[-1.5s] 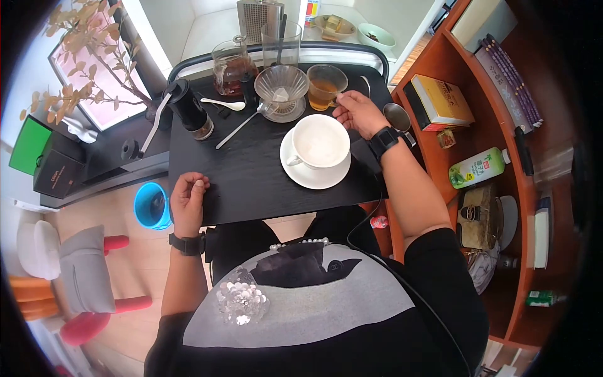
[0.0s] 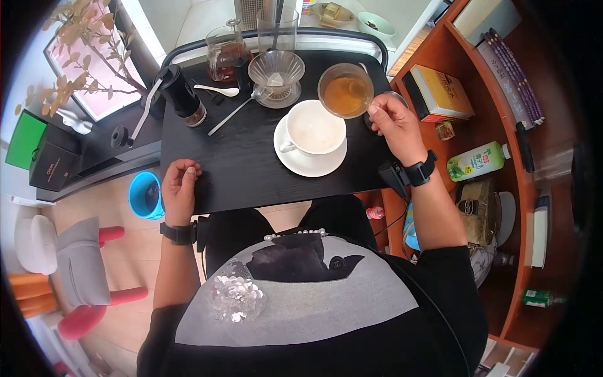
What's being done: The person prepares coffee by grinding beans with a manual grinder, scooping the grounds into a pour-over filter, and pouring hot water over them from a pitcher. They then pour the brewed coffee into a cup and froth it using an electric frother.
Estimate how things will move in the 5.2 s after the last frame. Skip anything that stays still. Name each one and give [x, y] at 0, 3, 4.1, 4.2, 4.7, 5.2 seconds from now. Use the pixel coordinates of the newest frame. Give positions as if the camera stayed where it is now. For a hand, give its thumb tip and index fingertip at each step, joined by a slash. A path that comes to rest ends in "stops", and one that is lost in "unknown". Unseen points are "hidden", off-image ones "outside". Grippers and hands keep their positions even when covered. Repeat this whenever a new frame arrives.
clear glass mug: [346, 91] [336, 103] [334, 82] [334, 83] [335, 77] [334, 75]
left hand: [192, 168]/[193, 164] [193, 169]/[193, 164] [226, 136]/[226, 128] [242, 121]/[239, 110] [261, 96]/[260, 90] [262, 97]/[256, 87]
right hand: [371, 108]/[370, 111] [359, 127]/[364, 119] [352, 95]/[347, 103] [350, 96]/[344, 103] [348, 94]/[341, 99] [347, 92]/[338, 95]

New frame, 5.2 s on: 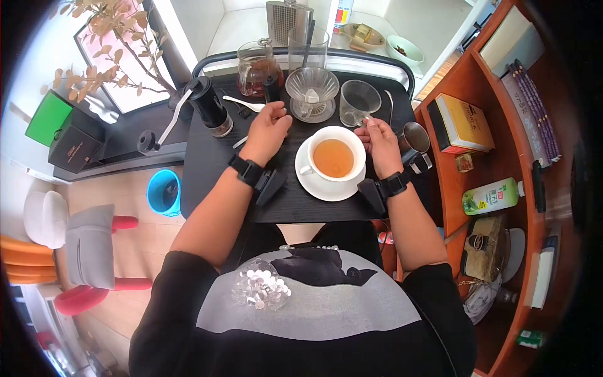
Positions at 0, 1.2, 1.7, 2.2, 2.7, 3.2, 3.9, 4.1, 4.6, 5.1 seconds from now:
black electric frother: [271, 89] [329, 120] [410, 171] [361, 143] [361, 139] [370, 138] [376, 142] [367, 142] [370, 144] [379, 153]
long thin metal spoon: [240, 142] [240, 142] [240, 142] [240, 142] [240, 142] [240, 142] [240, 142] [240, 142] [240, 142] [264, 134]
left hand: [288, 117]/[283, 106] [296, 95]/[306, 99] [318, 174]/[324, 178] [285, 180]/[286, 173] [281, 179]/[286, 174] [281, 179]/[285, 174] [281, 179]/[284, 175] [281, 178]/[284, 174] [281, 179]/[285, 175] [282, 151]/[279, 130]
right hand: [371, 120]/[362, 122] [367, 177]/[384, 138] [407, 180]/[430, 158] [352, 145]/[368, 131] [353, 143]/[365, 118] [366, 139]/[374, 119] [368, 143]/[378, 121] [366, 145]/[374, 124] [367, 148]/[373, 130] [377, 153]/[384, 138]

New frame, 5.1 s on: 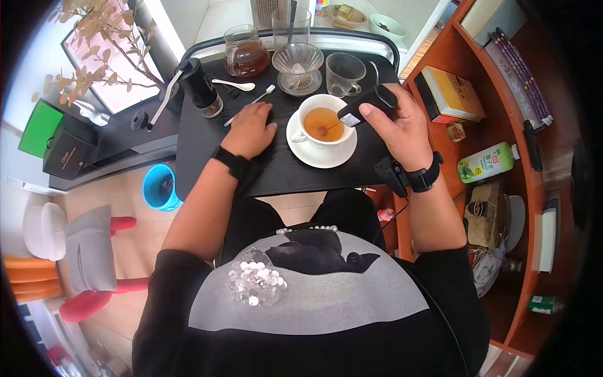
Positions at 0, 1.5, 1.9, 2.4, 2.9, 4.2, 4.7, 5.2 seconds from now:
long thin metal spoon: [253, 102] [239, 96] stops
left hand: [273, 125]/[268, 106] [251, 165]/[252, 153] [253, 166]/[253, 152] [249, 156]/[239, 135] [249, 154]/[241, 131] [240, 149]/[245, 140] [246, 158]/[254, 150] [266, 181]/[262, 185]

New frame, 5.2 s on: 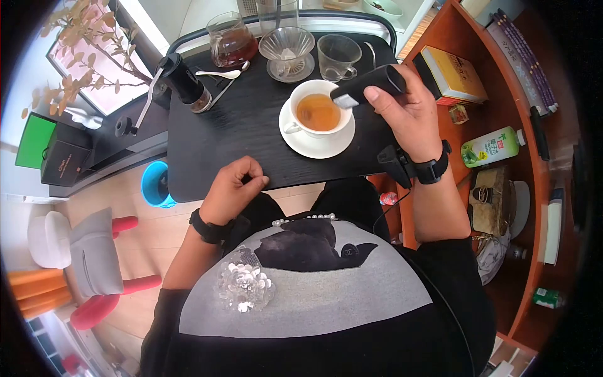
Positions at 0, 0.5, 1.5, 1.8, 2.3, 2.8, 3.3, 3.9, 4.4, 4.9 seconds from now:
black electric frother: [365, 87] [399, 83] [412, 91] [412, 92] [366, 161] [329, 173] [240, 58] [249, 41] [256, 43] [256, 43]
left hand: [260, 177]/[256, 181] [243, 155]/[233, 168] [241, 156]/[232, 170] [241, 155]/[233, 168] [314, 143]/[324, 159] [323, 143]/[328, 155] [243, 57]/[234, 54] [253, 45]/[243, 43] [244, 58]/[236, 49] [262, 144]/[255, 112]
right hand: [369, 92]/[373, 76] [408, 85]/[411, 71] [426, 91]/[424, 81] [426, 93]/[425, 82] [362, 180]/[377, 160] [343, 188]/[335, 185] [378, 131]/[379, 119] stops

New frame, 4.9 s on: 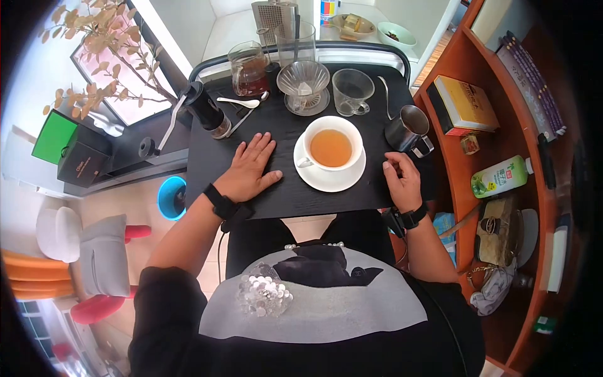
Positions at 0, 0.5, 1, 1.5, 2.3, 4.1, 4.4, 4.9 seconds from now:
white ceramic cup: [333, 144] [333, 144] [332, 143] [331, 145] [373, 124] [399, 118] [400, 118] [410, 123]
steel gooseneck pitcher: [407, 128] [407, 128] [407, 135] [393, 148] stops
left hand: [277, 174]/[271, 143] [275, 197]/[276, 168] [310, 163]/[305, 165] [303, 161]/[305, 169] [340, 124]/[338, 137] [388, 109]/[372, 112] [390, 111]/[377, 113] [402, 121]/[391, 115]
right hand: [387, 164]/[388, 155] [431, 153]/[436, 145] [421, 158]/[414, 165] [419, 170]/[412, 172] [427, 165]/[422, 167] stops

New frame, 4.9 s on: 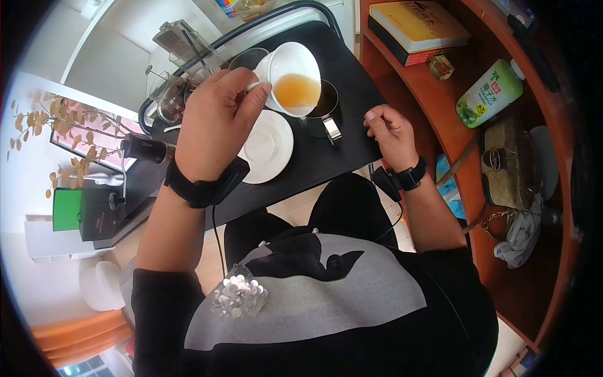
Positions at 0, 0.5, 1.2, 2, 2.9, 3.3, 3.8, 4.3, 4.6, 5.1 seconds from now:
white ceramic cup: [289, 80] [297, 80] [296, 81] [242, 135] stops
steel gooseneck pitcher: [323, 109] [323, 109] [323, 109] [323, 109] [306, 99] [303, 68] [298, 39] stops
left hand: [263, 88]/[252, 88] [279, 99]/[268, 95] [274, 102]/[262, 99] [218, 159]/[226, 167] [211, 185]/[208, 171] [195, 192]/[197, 186] [194, 190]/[197, 189] [192, 189]/[196, 187] [176, 193]/[176, 172] [217, 263]/[171, 163]
right hand: [368, 115]/[367, 121] [369, 115]/[367, 121] [368, 115]/[367, 121] [365, 115]/[364, 120] [334, 117]/[338, 125] [332, 79]/[337, 91] [322, 43]/[325, 56] [337, 59]/[341, 54] [325, 82]/[329, 63] [136, 237]/[100, 156]

